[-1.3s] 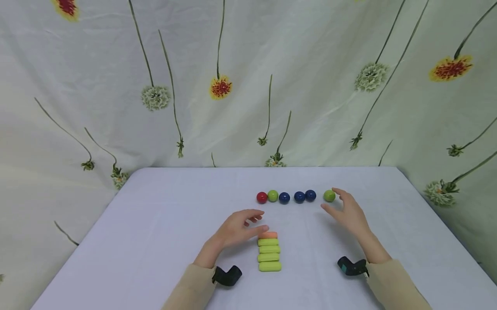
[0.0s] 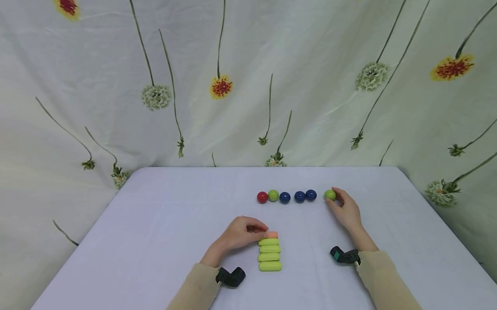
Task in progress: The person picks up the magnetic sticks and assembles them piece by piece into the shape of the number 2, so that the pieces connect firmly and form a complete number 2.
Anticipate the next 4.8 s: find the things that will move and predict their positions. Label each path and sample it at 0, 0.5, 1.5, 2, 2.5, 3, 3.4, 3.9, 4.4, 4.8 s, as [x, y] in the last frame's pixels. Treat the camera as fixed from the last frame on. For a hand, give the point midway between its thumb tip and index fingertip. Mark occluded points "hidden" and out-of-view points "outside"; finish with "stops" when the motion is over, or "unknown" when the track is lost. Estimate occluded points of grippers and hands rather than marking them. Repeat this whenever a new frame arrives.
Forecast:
orange magnetic stick: [269, 235] [270, 234] [271, 229] [276, 226] [283, 223] [287, 221] [291, 219] [294, 219] stops
green magnetic ball: [330, 195] [330, 196] [326, 203] [319, 208] [316, 211] [313, 215] stops
left hand: [258, 232] [258, 231] [260, 227] [265, 224] [271, 221] [276, 219] [279, 218] [283, 217] [285, 216] [280, 211]
right hand: [321, 194] [321, 194] [316, 202] [310, 207] [306, 211] [304, 213] [302, 215] stops

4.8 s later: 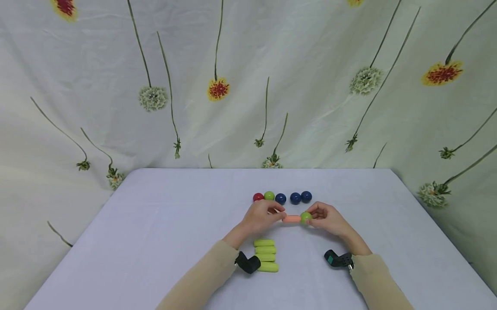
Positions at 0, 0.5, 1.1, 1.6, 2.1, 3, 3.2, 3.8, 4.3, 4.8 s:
red magnetic ball: [258, 197] [258, 197] [258, 197] [258, 198] [257, 199] [261, 208] [265, 209] [267, 214] stops
left hand: [275, 212] [261, 201] [250, 193] [251, 195] [250, 198] [252, 207] [257, 207] [258, 212] stops

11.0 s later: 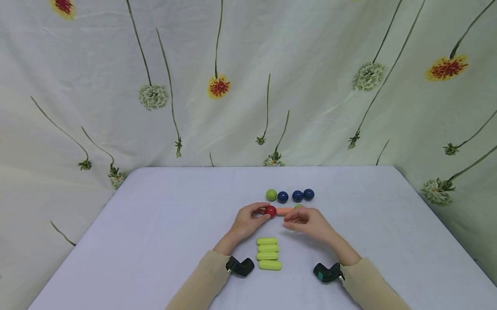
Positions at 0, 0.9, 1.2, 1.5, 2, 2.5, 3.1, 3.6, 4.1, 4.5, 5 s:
lime green magnetic stick: [267, 241] [267, 241] [266, 239] [270, 238] [278, 238] [295, 229] [305, 223] [312, 220] [313, 218] stops
right hand: [275, 222] [262, 235] [262, 236] [264, 237] [270, 236] [289, 228] [299, 221] [305, 218] stops

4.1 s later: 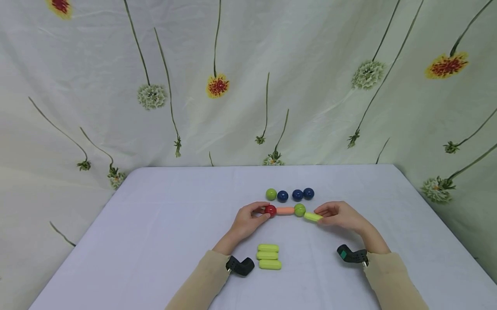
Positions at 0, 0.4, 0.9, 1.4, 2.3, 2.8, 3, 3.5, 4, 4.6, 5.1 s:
lime green magnetic stick: [313, 217] [312, 217] [314, 215] [308, 219] [304, 224] stops
right hand: [306, 217] [306, 217] [307, 216] [300, 220] [295, 217] [295, 208] [294, 207] [294, 208] [301, 201] [303, 196] [302, 192]

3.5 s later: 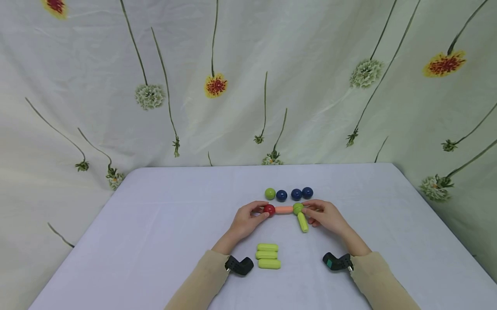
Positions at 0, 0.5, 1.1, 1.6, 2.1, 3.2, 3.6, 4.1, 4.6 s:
dark blue magnetic ball: [308, 193] [308, 193] [308, 193] [308, 193] [308, 192] [311, 201] [311, 208] [312, 217] [313, 226]
right hand: [293, 207] [300, 200] [302, 196] [301, 192] [297, 191] [301, 200] [301, 207] [301, 217] [301, 226]

